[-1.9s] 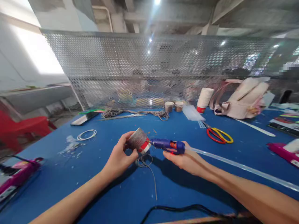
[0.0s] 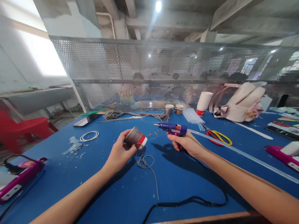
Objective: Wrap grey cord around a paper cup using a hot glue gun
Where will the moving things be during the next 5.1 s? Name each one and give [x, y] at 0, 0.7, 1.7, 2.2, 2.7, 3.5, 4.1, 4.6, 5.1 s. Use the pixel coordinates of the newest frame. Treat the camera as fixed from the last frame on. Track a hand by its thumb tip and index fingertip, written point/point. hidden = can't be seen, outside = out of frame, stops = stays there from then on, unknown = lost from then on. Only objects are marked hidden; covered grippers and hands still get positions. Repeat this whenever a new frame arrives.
cord-wrapped paper cup: [136, 138] [134, 136] [136, 137] [135, 138] [137, 138] [141, 144] stops
blue hot glue gun: [174, 129] [155, 126] [159, 128] stops
grey cord strand: [147, 163] [146, 161] [146, 161] [146, 159] [155, 167] [157, 173] [157, 174] [157, 172] [156, 172]
left hand: [136, 144]/[133, 131] [134, 141]/[130, 129] [135, 145]/[131, 130] [134, 144]/[131, 130] [138, 144]/[136, 130] [142, 149]/[146, 141] [142, 150]/[146, 142] [142, 150]/[144, 139] [146, 149]/[143, 142]
right hand: [168, 136]/[168, 136] [155, 131]/[156, 129] [142, 143]/[146, 137] [144, 138]/[147, 140] [145, 146]/[143, 145] [147, 146]/[147, 150] [148, 146]/[147, 150] [150, 144]/[151, 148] [149, 145]/[150, 150]

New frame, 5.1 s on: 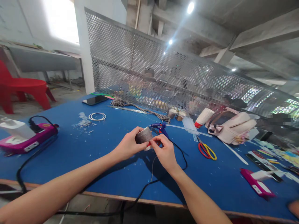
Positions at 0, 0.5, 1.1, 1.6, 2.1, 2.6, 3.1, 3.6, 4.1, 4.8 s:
left hand: [149, 143]/[146, 136] [148, 143]/[145, 138] [146, 141]/[145, 138] [148, 142]/[142, 139] [146, 139]/[139, 139] [142, 134]/[148, 129] [146, 141]/[147, 129] [147, 142]/[146, 132] [145, 143]/[146, 135] [145, 142]/[143, 138]
right hand: [152, 140]/[151, 145] [153, 140]/[154, 144] [154, 138]/[154, 143] [154, 138]/[154, 142] [154, 139]/[154, 134] [147, 143]/[153, 133] [151, 144]/[153, 136] [152, 143]/[150, 141] [152, 143]/[151, 144] [151, 143]/[151, 147]

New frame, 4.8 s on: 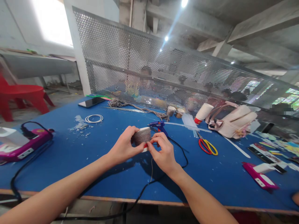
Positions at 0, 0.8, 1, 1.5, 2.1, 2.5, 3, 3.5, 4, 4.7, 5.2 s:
cord-wrapped paper cup: [143, 137] [142, 136] [141, 134] [142, 132] [141, 131] [137, 131] stops
blue hot glue gun: [158, 126] [158, 126] [158, 126] [158, 126] [159, 127] [159, 127] [160, 139] [158, 142] [159, 142] [163, 137] [163, 138]
grey cord strand: [152, 164] [152, 163] [152, 162] [151, 168] [150, 158] [149, 158] [146, 159] stops
left hand: [143, 142]/[140, 138] [143, 142]/[138, 138] [143, 140]/[136, 137] [141, 139]/[134, 135] [140, 139]/[135, 134] [137, 137]/[132, 133] stops
right hand: [149, 142]/[150, 146] [152, 140]/[151, 144] [154, 139]/[152, 144] [148, 152]/[146, 152] [159, 131]/[159, 128] [156, 131]/[155, 132] [154, 144]/[156, 146] [152, 147]/[153, 148] [153, 147]/[155, 149] [155, 143]/[160, 147] [155, 143]/[160, 148]

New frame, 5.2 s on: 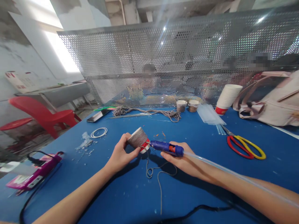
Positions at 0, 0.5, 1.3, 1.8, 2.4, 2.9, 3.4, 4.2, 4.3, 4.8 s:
cord-wrapped paper cup: [139, 139] [139, 140] [141, 142] [140, 138] [150, 133] [149, 135] [149, 137] [151, 143] stops
blue hot glue gun: [168, 148] [169, 143] [167, 130] stops
grey cord strand: [156, 171] [156, 170] [157, 170] [157, 170] [158, 169] [156, 168] [166, 169] [163, 167] stops
left hand: [140, 147]/[135, 144] [138, 148]/[133, 144] [139, 149]/[135, 145] [139, 146]/[133, 145] [151, 138]/[149, 128] [150, 141]/[147, 131] [151, 145]/[149, 135] [154, 149]/[152, 137] stops
right hand: [162, 153]/[169, 157] [163, 149]/[167, 155] [164, 134]/[164, 134] [177, 151]/[180, 149] [158, 148]/[153, 130] [153, 148]/[154, 146] [155, 147]/[156, 151] [159, 145]/[159, 149] stops

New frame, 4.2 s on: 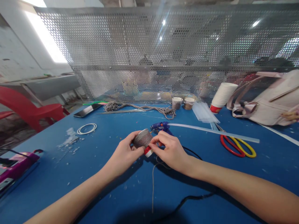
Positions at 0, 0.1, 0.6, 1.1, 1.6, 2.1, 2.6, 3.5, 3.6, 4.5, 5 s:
cord-wrapped paper cup: [143, 141] [143, 141] [142, 141] [142, 142] [142, 141] [142, 141] [140, 142] [142, 140] [143, 138] [136, 129] [138, 132]
grey cord strand: [155, 167] [155, 167] [155, 165] [155, 164] [155, 163] [155, 163] [155, 164] [153, 170] [153, 170] [141, 173] [149, 168]
left hand: [146, 148]/[145, 135] [147, 148]/[145, 135] [147, 145]/[145, 136] [147, 145]/[145, 137] [145, 144]/[144, 137] [147, 145]/[143, 140] [146, 145]/[136, 144] [137, 142]/[138, 140] [139, 145]/[142, 131] [136, 136]/[132, 126] [139, 139]/[135, 128]
right hand: [151, 144]/[152, 148] [151, 144]/[152, 148] [151, 143]/[151, 146] [152, 142]/[152, 146] [153, 142]/[153, 146] [153, 141]/[153, 144] [151, 143]/[152, 146] [145, 155]/[146, 133] [145, 153]/[148, 132] [153, 198]/[146, 187] [162, 135]/[161, 128]

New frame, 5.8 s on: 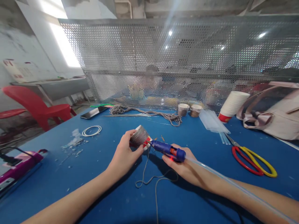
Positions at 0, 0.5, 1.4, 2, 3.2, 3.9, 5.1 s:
blue hot glue gun: [169, 151] [166, 154] [169, 150] [169, 150] [171, 145] [171, 144] [170, 131]
right hand: [164, 157]/[170, 161] [163, 159]/[166, 161] [165, 155]/[170, 160] [166, 155]/[171, 159] [167, 151]/[171, 156] [167, 151]/[173, 158] [173, 137]/[175, 134]

